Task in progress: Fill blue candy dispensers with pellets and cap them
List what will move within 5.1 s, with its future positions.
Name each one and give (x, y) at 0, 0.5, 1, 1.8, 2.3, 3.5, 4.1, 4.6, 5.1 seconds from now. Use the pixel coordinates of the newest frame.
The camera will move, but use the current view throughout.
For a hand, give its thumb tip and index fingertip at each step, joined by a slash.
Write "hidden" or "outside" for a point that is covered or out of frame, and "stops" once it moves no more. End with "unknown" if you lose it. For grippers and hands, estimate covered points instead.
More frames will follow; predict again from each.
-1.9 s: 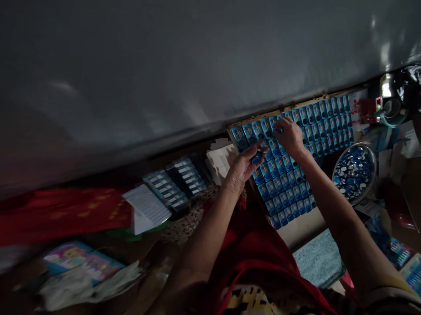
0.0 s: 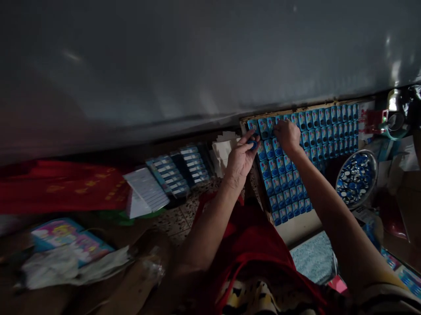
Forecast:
left hand: (253, 144)/(251, 127) (252, 143)/(254, 135) (251, 143)/(246, 138) (247, 138)/(244, 134) (244, 141)/(241, 137) (258, 133)/(248, 131) (262, 134)/(249, 125) (272, 143)/(270, 153) (315, 162)/(308, 163)
right hand: (277, 131)/(275, 129) (266, 138)/(263, 136) (270, 134)/(267, 132) (269, 131)/(269, 128) (265, 133)/(263, 129) (264, 131)/(269, 129) (266, 136)/(272, 133) (266, 160)/(262, 156) (327, 182)/(324, 177)

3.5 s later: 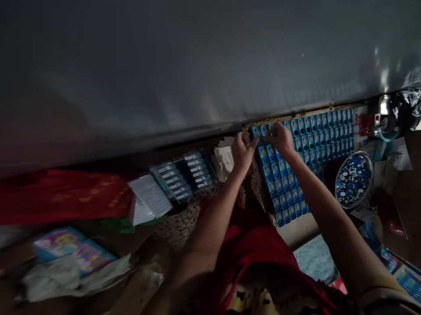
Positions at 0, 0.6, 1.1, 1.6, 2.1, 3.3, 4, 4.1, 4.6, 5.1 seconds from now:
handful of blue and silver caps: hidden hidden hidden hidden hidden (352, 178) (320, 158) (301, 152) (293, 141) (298, 145)
left hand: (259, 138)/(250, 136) (263, 138)/(251, 130) (274, 146)/(272, 156) (314, 163)/(307, 164) (355, 172)/(352, 171) (358, 173)/(361, 173) (324, 149)/(327, 150) (305, 143)/(308, 144) (294, 129)/(299, 131) (300, 136)/(304, 136)
right hand: (265, 136)/(270, 133) (267, 140)/(272, 137) (268, 162)/(264, 159) (325, 181)/(323, 176) (346, 174)/(344, 171) unknown

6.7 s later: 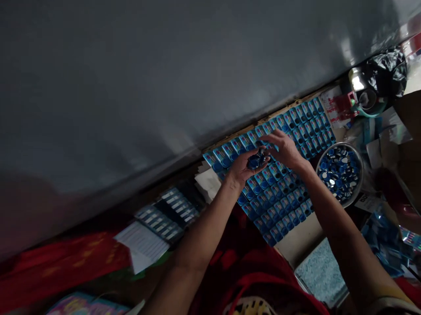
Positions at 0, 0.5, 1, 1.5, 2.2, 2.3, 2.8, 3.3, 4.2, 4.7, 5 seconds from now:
handful of blue and silver caps: (257, 160) (258, 163) (259, 165) (255, 164) (249, 161) (250, 162) (255, 173) (251, 173) (240, 172) (248, 177) (263, 175)
right hand: (269, 146)/(262, 141) (271, 154)/(269, 151) (274, 133)/(276, 128) (272, 159)/(266, 155) (263, 134)/(266, 126) (265, 137)/(267, 128) (258, 168)/(257, 168) (255, 165)/(261, 162) (262, 140)/(259, 135) (257, 166)/(250, 164) (286, 153)/(283, 149)

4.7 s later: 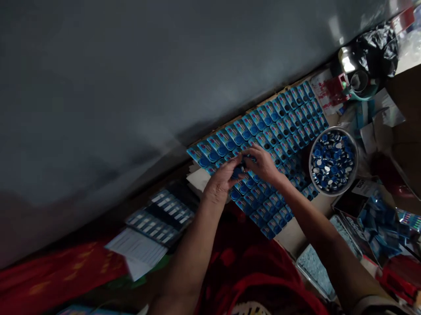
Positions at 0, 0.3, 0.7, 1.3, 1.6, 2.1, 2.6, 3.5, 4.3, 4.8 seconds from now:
handful of blue and silver caps: (239, 169) (255, 165) (255, 161) (264, 154) (261, 155) (259, 157) (257, 160) (244, 175) (245, 171) (249, 170)
left hand: (247, 153)/(244, 158) (258, 151)/(259, 155) (258, 155)/(259, 152) (273, 145)/(269, 147) (275, 151)/(267, 151) (262, 147)/(266, 146) (261, 150)/(263, 146) (250, 159)/(247, 165) (255, 162)/(251, 159) (260, 163)/(256, 163)
right hand: (247, 156)/(240, 155) (279, 141)/(275, 138) (295, 129)/(292, 126) (288, 132)/(290, 125) (269, 138)/(273, 148) (285, 134)/(282, 133) (277, 139)/(275, 134) (275, 178)/(273, 175) (277, 139)/(274, 137) (264, 154)/(259, 152)

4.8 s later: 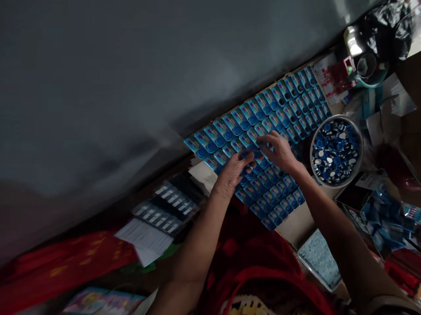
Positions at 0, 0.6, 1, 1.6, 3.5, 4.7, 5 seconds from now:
handful of blue and silver caps: (247, 161) (250, 163) (249, 163) (252, 165) (192, 218) (298, 175) (291, 167)
left hand: (258, 154)/(254, 154) (250, 144)/(260, 146) (247, 139)/(259, 153) (251, 140)/(256, 155) (185, 194)/(192, 200) (300, 163)/(303, 162) (291, 154)/(295, 152)
right hand: (262, 146)/(257, 143) (270, 136)/(268, 134) (258, 152)/(254, 150) (258, 154)/(253, 152) (302, 144)/(296, 142) (304, 171)/(300, 170) (304, 149)/(303, 148)

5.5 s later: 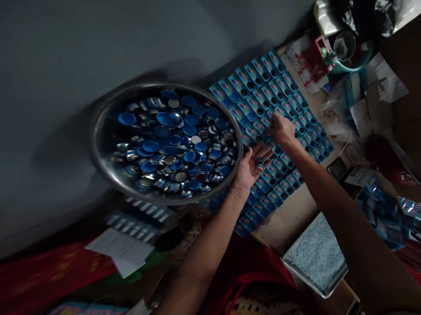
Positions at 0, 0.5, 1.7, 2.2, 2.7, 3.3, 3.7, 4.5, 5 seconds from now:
handful of blue and silver caps: (260, 164) (261, 166) (255, 169) (255, 177) (255, 174) (239, 198) (251, 186) (246, 182) (244, 179)
left hand: (251, 147)/(262, 143) (253, 150)/(261, 147) (257, 169)/(257, 159) (257, 167)/(259, 161) (251, 161)/(256, 160) (236, 189)/(239, 181) (237, 174)/(252, 170) (242, 174)/(244, 168) (239, 172)/(244, 165)
right hand: (266, 130)/(269, 125) (259, 170)/(268, 170) (258, 132)/(258, 129) (264, 171)/(257, 167) (260, 150)/(253, 149) (254, 143)/(252, 139) (249, 192)/(249, 188) (257, 159)/(251, 156) (243, 139)/(244, 136)

